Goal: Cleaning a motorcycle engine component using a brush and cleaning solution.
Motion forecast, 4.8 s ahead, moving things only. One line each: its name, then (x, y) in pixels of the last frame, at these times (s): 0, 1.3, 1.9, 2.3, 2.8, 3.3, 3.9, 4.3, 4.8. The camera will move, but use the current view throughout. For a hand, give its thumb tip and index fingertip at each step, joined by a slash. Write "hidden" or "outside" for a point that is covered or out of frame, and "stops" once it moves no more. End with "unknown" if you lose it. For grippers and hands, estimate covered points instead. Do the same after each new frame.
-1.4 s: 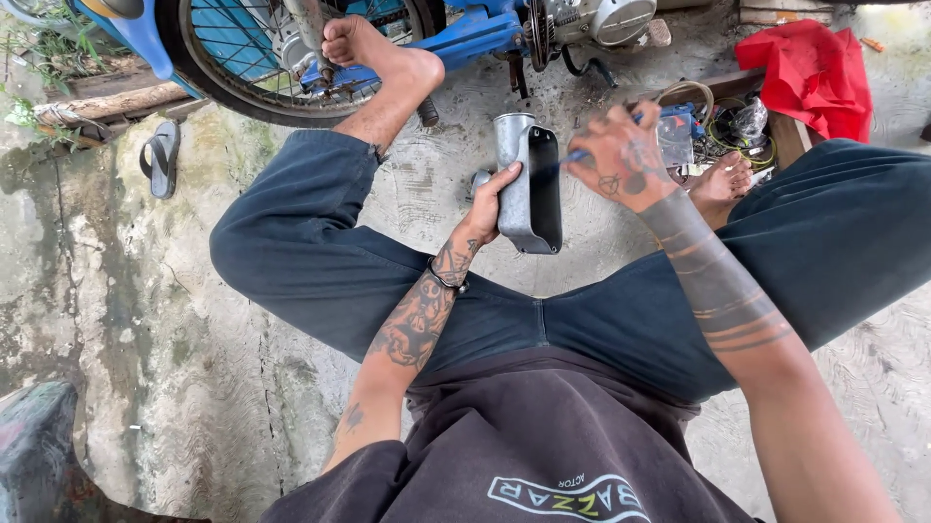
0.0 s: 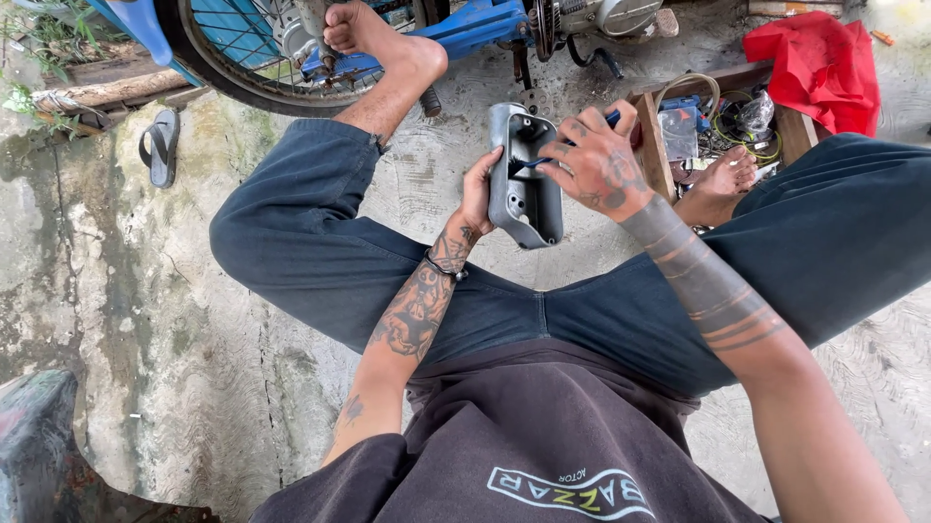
gray metal engine housing: (525, 176) (509, 158) (500, 160) (511, 168) (512, 169) (508, 164) (507, 168) (518, 170) (535, 180)
blue-handled brush: (570, 142) (572, 148) (565, 188) (574, 181) (564, 191) (560, 184) (558, 189) (575, 181) (602, 135)
left hand: (498, 145)/(521, 150) (489, 153)/(504, 139) (496, 178)/(502, 147) (513, 191)/(514, 146) (508, 191)/(510, 155) (508, 190)/(511, 156) (499, 184)/(507, 166) (503, 154)/(514, 155) (516, 162)/(538, 150)
right hand: (540, 162)/(553, 156) (550, 163)/(559, 155) (572, 192)/(568, 186) (578, 183)/(576, 184) (570, 190)/(561, 189) (559, 189)/(554, 192) (551, 196)/(547, 198) (568, 187)/(570, 187) (586, 140)/(586, 132)

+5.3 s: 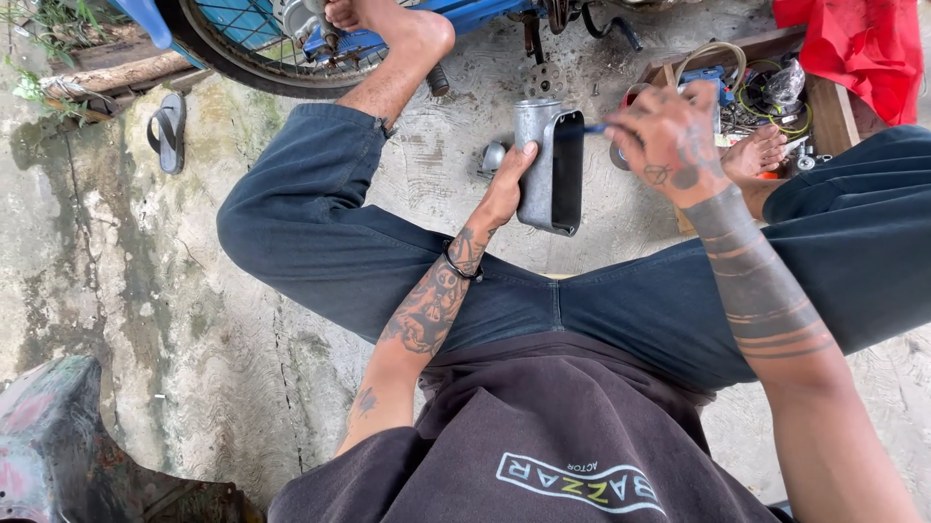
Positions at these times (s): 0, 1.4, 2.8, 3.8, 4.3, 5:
gray metal engine housing: (550, 167) (535, 157) (523, 163) (528, 162) (521, 159) (521, 149)
blue-handled brush: (618, 126) (606, 149) (594, 145) (605, 127) (595, 142) (599, 140)
left hand: (531, 144)/(551, 133) (500, 130)/(531, 126) (492, 121)/(517, 140) (496, 142)/(523, 139) (486, 138)/(515, 132) (482, 133)/(511, 128)
right hand: (602, 136)/(604, 126) (606, 142)/(609, 132) (601, 144)/(587, 145) (606, 137)/(597, 132) (600, 148)/(592, 147) (606, 145)/(597, 141)

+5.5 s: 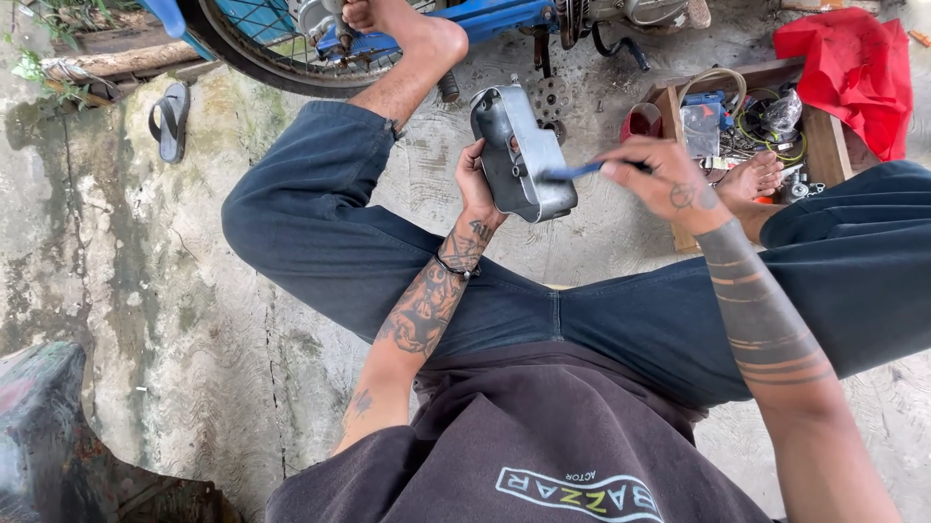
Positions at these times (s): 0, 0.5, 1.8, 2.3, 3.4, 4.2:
gray metal engine housing: (521, 154) (513, 146) (496, 141) (500, 143) (497, 139) (520, 127)
blue-handled brush: (598, 167) (590, 190) (601, 161) (601, 158) (604, 154) (573, 166)
left hand: (479, 135)/(512, 133) (475, 140)/(505, 133) (462, 146)/(479, 135) (464, 146)/(483, 136) (462, 146)/(478, 139) (483, 137)/(493, 137)
right hand: (602, 169)/(592, 169) (601, 180)/(589, 180) (611, 162)/(606, 154) (606, 163)/(602, 156) (606, 162)/(607, 150) (587, 166)/(589, 158)

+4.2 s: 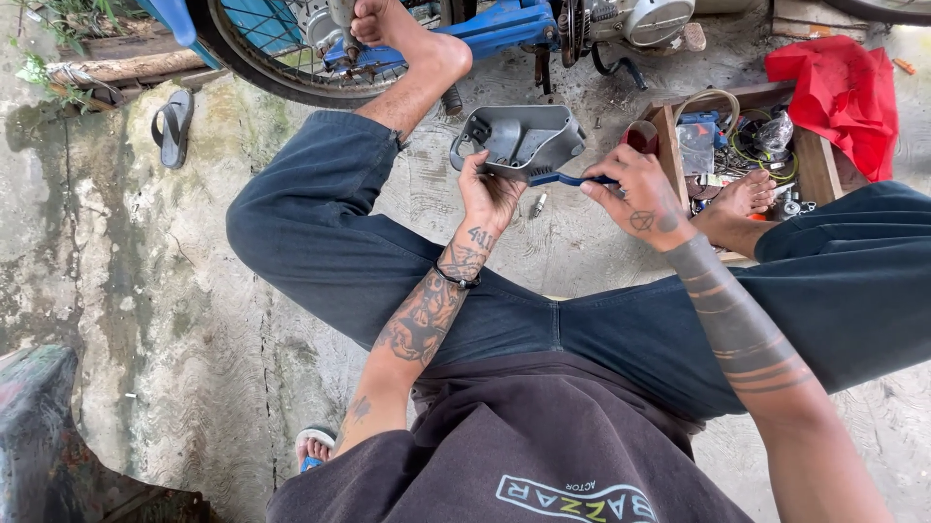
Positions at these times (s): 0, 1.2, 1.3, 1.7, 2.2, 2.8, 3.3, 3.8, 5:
gray metal engine housing: (522, 141) (531, 144) (531, 145) (535, 151) (541, 159) (543, 170) (534, 168) (529, 180) (551, 208)
blue-handled brush: (575, 180) (601, 168) (630, 152) (637, 148) (625, 163) (580, 198) (601, 190) (601, 196) (591, 207)
left hand: (487, 150)/(496, 150) (496, 143)/(507, 151) (497, 142)/(508, 151) (503, 147)/(513, 156) (520, 147)/(526, 158) (524, 141)/(527, 155) (461, 145)/(530, 136) (472, 139)/(547, 145) (540, 138)/(562, 160)
right hand: (588, 180)/(590, 172) (604, 170)/(605, 162) (620, 158)/(623, 152) (633, 152)/(635, 146) (613, 163)/(610, 150) (567, 210)/(576, 178) (567, 207)/(587, 181) (574, 222)/(579, 190) (567, 212)/(602, 202)

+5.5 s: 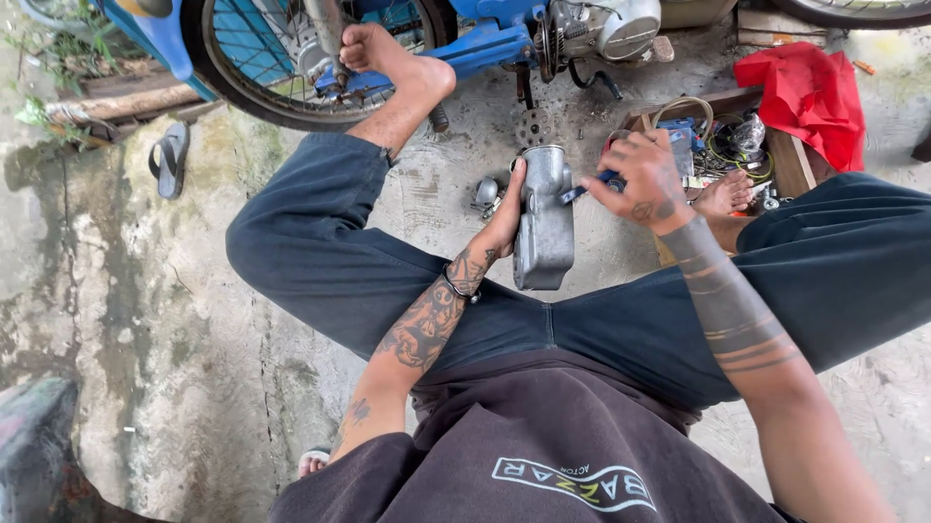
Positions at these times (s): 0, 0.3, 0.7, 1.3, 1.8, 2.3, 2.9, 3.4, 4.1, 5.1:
blue-handled brush: (608, 177) (591, 188) (594, 183) (607, 176) (589, 188) (597, 183) (595, 189) (582, 193) (588, 200) (607, 178)
left hand: (531, 151)/(560, 173) (531, 148)/(566, 176) (528, 144)/(565, 177) (535, 152)/(566, 182) (528, 152)/(562, 176) (527, 156)/(564, 178) (526, 157)/(568, 177) (522, 158)/(562, 176) stops
right hand: (580, 183)/(601, 180) (557, 202)/(579, 200) (555, 199)/(574, 196) (568, 193)/(584, 190) (554, 208)/(570, 202) (566, 196)/(580, 193) (564, 196)/(580, 197) (550, 205)/(567, 205) (551, 213)/(566, 209) (574, 179)/(589, 181)

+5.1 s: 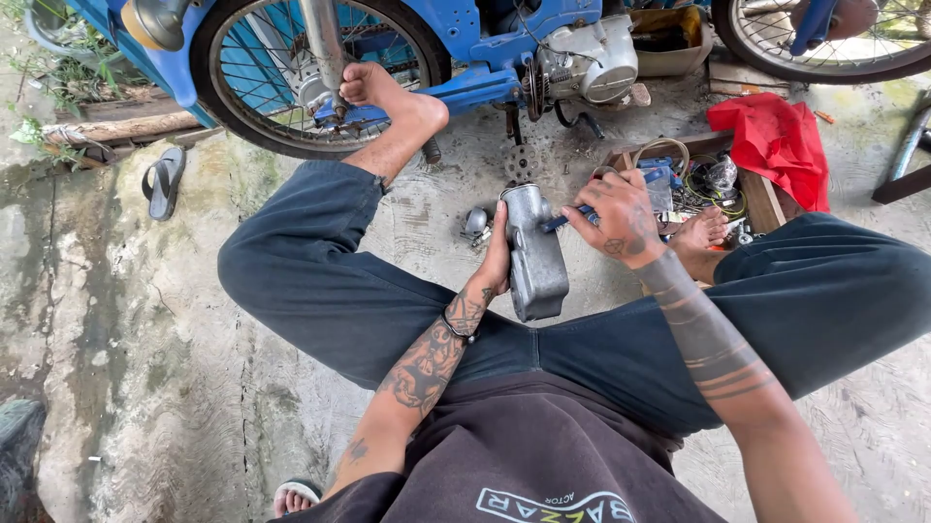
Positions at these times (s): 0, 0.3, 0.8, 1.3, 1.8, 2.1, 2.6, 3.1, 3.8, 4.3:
blue-handled brush: (589, 212) (578, 222) (589, 216) (570, 244) (603, 209) (604, 215) (580, 250) (593, 216) (591, 220) (578, 221)
left hand: (506, 194)/(541, 210) (506, 193)/(539, 209) (508, 197)/(544, 213) (492, 198)/(540, 211) (491, 206)/(541, 220) (493, 202)/(537, 219) (488, 191)/(533, 214) (484, 192)/(531, 214) (498, 186)/(546, 208) (505, 197)/(534, 208)
right hand: (558, 213)/(572, 215) (545, 230)/(560, 228) (560, 219)/(577, 219) (541, 251)/(559, 251) (556, 232)/(575, 236) (557, 237)/(576, 242) (549, 259)/(569, 260) (553, 232)/(571, 235) (554, 225)/(572, 231) (545, 231)/(562, 233)

